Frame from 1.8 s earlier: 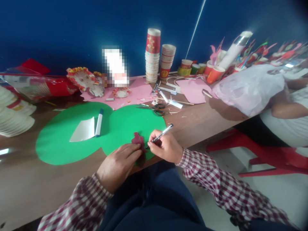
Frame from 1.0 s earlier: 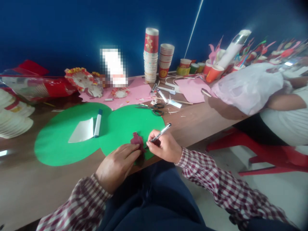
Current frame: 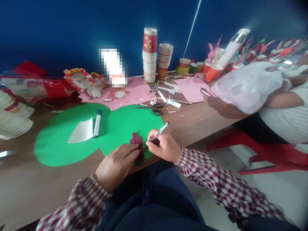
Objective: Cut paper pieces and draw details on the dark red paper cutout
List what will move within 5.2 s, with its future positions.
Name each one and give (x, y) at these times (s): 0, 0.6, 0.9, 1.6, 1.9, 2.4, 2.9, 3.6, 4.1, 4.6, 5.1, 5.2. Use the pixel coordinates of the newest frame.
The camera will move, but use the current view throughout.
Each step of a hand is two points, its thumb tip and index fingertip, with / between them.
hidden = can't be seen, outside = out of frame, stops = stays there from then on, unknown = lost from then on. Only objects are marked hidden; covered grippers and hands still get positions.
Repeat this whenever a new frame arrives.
right hand: (147, 143)/(150, 144) (148, 143)/(150, 144) (148, 144)/(150, 145) (148, 144)/(150, 145) (148, 144)/(151, 145) (148, 144)/(151, 145) (148, 144)/(150, 145) (147, 144)/(150, 145) (148, 144)/(150, 145) (148, 143)/(151, 145) (148, 142)/(149, 143) (149, 140)/(146, 139)

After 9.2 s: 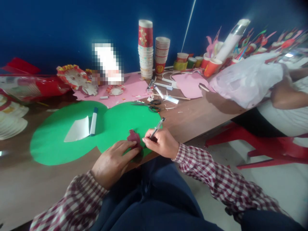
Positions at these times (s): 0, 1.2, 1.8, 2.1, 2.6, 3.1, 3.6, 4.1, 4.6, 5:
silver and black pen: (154, 132) (154, 131) (156, 130) (158, 129) (163, 134) (159, 151) (160, 155) stops
left hand: (135, 158)/(140, 151) (134, 158)/(139, 150) (135, 158)/(140, 150) (132, 154)/(139, 148) stops
right hand: (144, 140)/(146, 144) (145, 139)/(147, 143) (144, 138)/(147, 141) (144, 138)/(147, 141) (148, 143)/(147, 142) (145, 152)/(147, 153) stops

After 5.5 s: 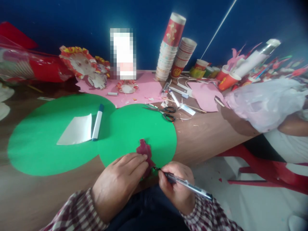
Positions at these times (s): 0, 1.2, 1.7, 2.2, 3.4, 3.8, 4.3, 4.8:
silver and black pen: (181, 182) (182, 183) (184, 183) (183, 181) (196, 173) (191, 170) (179, 169) (177, 168)
right hand: (161, 171)/(161, 174) (161, 171)/(162, 173) (163, 170)/(163, 173) (162, 169)/(164, 172) (171, 167)/(172, 169) (167, 170)/(169, 171) (162, 171)/(162, 171) (161, 171)/(161, 170)

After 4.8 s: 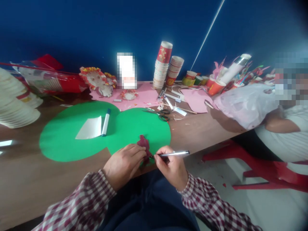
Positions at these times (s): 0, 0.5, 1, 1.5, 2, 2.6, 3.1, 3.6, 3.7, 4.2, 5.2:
silver and black pen: (169, 154) (170, 154) (170, 155) (170, 155) (170, 155) (170, 155) (170, 155) (170, 155) (170, 155) (170, 155) (176, 154)

